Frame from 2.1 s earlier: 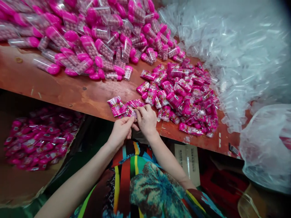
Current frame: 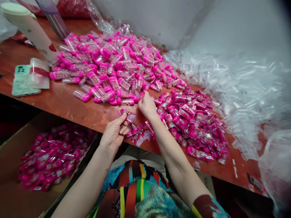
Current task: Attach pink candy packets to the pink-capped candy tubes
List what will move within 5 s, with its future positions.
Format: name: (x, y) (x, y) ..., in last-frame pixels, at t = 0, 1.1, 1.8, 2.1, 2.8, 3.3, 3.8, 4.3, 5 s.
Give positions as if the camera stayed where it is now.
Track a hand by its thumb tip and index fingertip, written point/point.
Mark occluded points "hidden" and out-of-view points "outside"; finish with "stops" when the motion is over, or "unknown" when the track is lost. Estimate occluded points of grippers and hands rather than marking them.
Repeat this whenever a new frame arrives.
pink-capped candy tube: (142, 96) (151, 132) (150, 134) (150, 135) (150, 139) (151, 138) (152, 137) (150, 133) (161, 120)
printed pink candy packet: (125, 114) (140, 126) (145, 123) (145, 123) (146, 125) (148, 126) (148, 129) (149, 131) (161, 119)
left hand: (128, 114)/(126, 120) (143, 123)/(139, 129) (148, 126)/(144, 134) (151, 128)/(146, 138) (152, 132)/(150, 140) (153, 133)/(151, 140) (154, 133)/(152, 142) (157, 137)/(152, 131) (148, 134)/(146, 129)
right hand: (141, 101)/(143, 92) (151, 137)/(155, 125) (149, 140)/(154, 128) (150, 141)/(155, 129) (151, 142)/(153, 131) (151, 141)/(153, 131) (155, 140)/(155, 133) (153, 143)/(154, 134) (166, 127)/(166, 122)

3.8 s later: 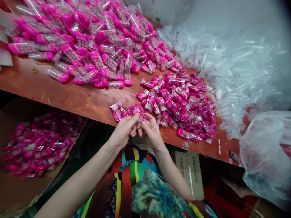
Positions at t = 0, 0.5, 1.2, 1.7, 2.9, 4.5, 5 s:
pink-capped candy tube: (140, 119) (139, 116) (150, 102) hidden hidden hidden hidden
printed pink candy packet: (136, 111) (138, 114) (150, 101) hidden hidden hidden hidden
printed pink candy packet: hidden hidden hidden (137, 117) (120, 97) (116, 117) (116, 119)
left hand: (142, 115)/(140, 125) (145, 119)/(140, 115) (135, 116)/(134, 112) (136, 121)/(134, 119) (121, 94)/(119, 102) (120, 117)/(121, 125) unknown
right hand: (143, 122)/(144, 116) (142, 126)/(144, 118) (155, 109)/(156, 104) (142, 114)/(141, 116) (126, 96)/(120, 92) unknown

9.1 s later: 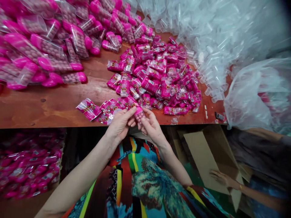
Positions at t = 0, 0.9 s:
right hand: (143, 118)/(142, 109) (135, 122)/(139, 108)

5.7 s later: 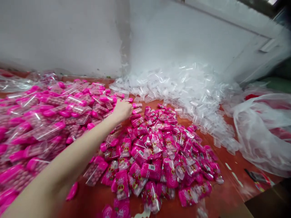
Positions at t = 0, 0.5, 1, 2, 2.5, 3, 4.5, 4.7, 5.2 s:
pink-capped candy tube: hidden hidden hidden (81, 205) outside outside outside outside outside
left hand: (133, 111)/(131, 111) (124, 115)/(125, 114) (110, 139)/(115, 134) outside/(83, 215) outside outside outside outside outside

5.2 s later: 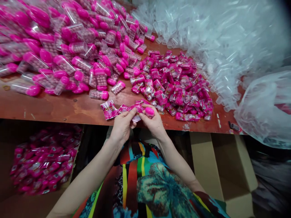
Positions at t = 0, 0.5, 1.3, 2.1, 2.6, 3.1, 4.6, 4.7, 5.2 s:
pink-capped candy tube: (149, 111) (154, 111) (153, 117) (147, 121) (147, 121) (146, 119) (140, 118) (139, 113) (170, 78)
printed pink candy packet: (137, 108) (141, 112) (141, 111) (139, 111) (141, 114) (143, 112) (140, 117) (139, 111) (170, 78)
left hand: (140, 109)/(138, 115) (144, 114)/(142, 119) (140, 109)/(137, 115) (142, 112)/(139, 116) (149, 118)/(145, 126) (148, 117)/(146, 124) (147, 121)/(145, 131) (145, 120)/(144, 129) (137, 116)/(139, 117)
right hand: (140, 113)/(142, 107) (144, 113)/(145, 109) (155, 115)/(149, 109) (142, 124)/(147, 114) (147, 123)/(146, 114) (147, 124)/(149, 113) (145, 122)/(142, 116) (144, 121)/(141, 116) (171, 87)/(176, 76)

